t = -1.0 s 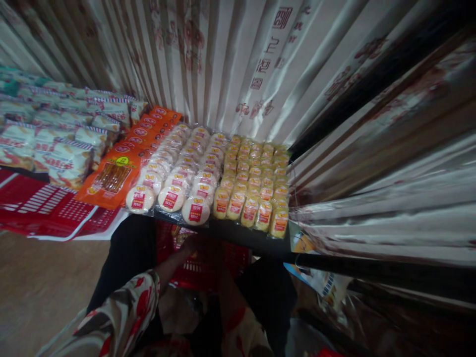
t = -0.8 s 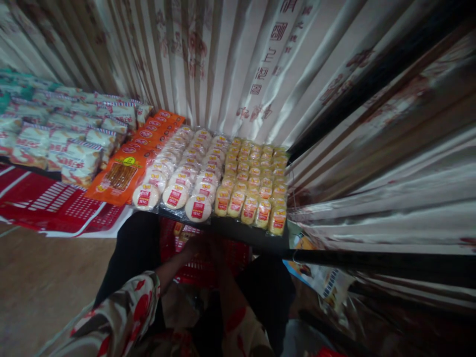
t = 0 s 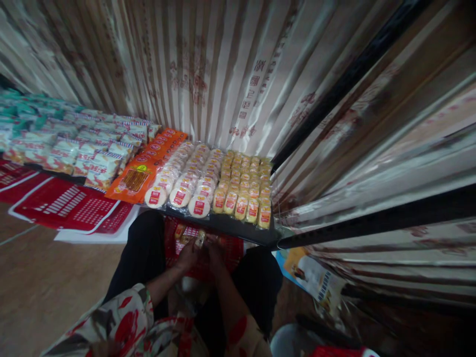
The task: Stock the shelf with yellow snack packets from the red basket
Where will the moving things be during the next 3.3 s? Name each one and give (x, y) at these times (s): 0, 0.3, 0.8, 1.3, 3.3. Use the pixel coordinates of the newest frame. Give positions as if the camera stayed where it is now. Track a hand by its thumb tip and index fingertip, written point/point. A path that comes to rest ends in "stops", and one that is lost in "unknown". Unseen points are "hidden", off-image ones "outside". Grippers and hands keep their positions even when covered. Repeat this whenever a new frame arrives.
yellow snack packet: (200, 239) (199, 243) (198, 245) (195, 248) (194, 246)
left hand: (199, 249)/(201, 239) (196, 249)/(199, 241) (194, 252)/(197, 243) (194, 250)/(198, 249) (194, 243)/(196, 245)

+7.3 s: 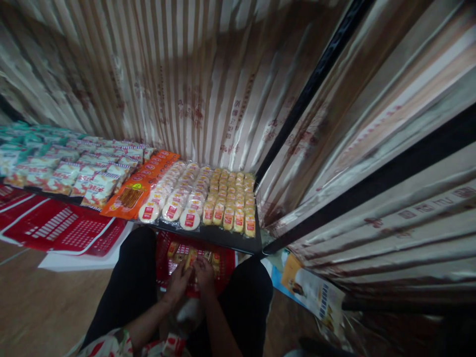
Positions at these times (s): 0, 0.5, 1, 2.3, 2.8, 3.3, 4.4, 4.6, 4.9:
yellow snack packet: (190, 260) (198, 259) (223, 237) (238, 222) (241, 226) (243, 224) (243, 223) stops
left hand: (190, 267)/(188, 262) (196, 269)/(197, 267) (219, 245)/(222, 240) (233, 232)/(229, 219) (233, 233)/(233, 227) (236, 239)/(236, 228) (240, 240)/(243, 231) stops
right hand: (194, 260)/(195, 258) (199, 265)/(201, 256) (226, 247)/(229, 235) (243, 231)/(243, 223) (244, 233)/(251, 224) stops

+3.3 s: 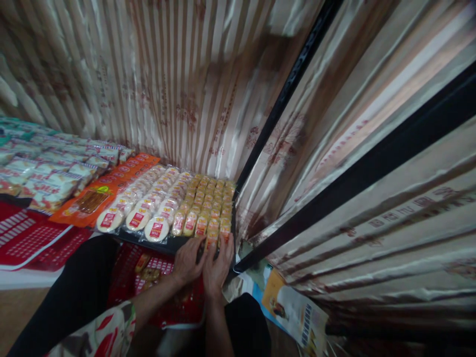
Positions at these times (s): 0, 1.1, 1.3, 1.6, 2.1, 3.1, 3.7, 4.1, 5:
left hand: (205, 251)/(207, 238) (208, 251)/(213, 242) (209, 251)/(214, 241) (209, 249)/(214, 239) (210, 251)/(214, 237) (209, 250)/(215, 237) (184, 266)/(190, 253) (145, 237)/(155, 226) (98, 168)/(102, 159)
right hand: (215, 245)/(220, 234) (216, 243)/(221, 234) (216, 243)/(223, 233) (215, 242)/(223, 233) (216, 234)/(228, 224) (213, 233)/(229, 222) unknown

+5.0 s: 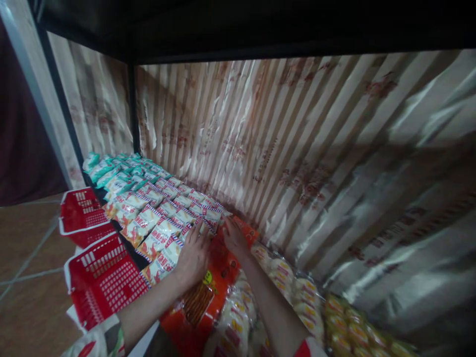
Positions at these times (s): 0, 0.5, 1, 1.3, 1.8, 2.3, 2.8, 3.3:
left hand: (207, 251)/(212, 237) (212, 249)/(216, 235) (208, 249)/(214, 236) (209, 249)/(215, 232) (171, 277)/(170, 253) (170, 270)/(166, 249) (170, 271)/(163, 249) (198, 333)/(197, 298)
right hand: (225, 228)/(221, 216) (213, 212)/(210, 203) (215, 213)/(213, 215) (216, 213)/(214, 214) (211, 233)/(211, 223) (203, 240)/(201, 234) (216, 251)/(214, 242) (234, 295)/(228, 281)

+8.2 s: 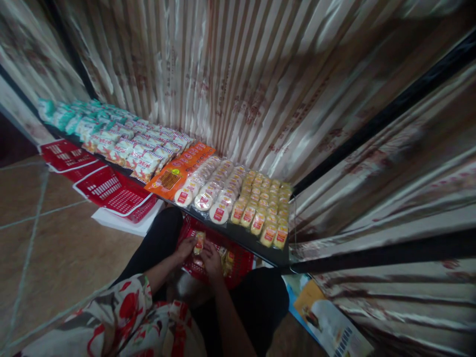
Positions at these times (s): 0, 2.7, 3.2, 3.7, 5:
yellow snack packet: (199, 243) (198, 243) (200, 244) (203, 249) (227, 235)
left hand: (201, 237)/(201, 241) (201, 240)/(199, 246) (202, 243)/(197, 246) (200, 247)/(196, 247) (221, 242)/(222, 237)

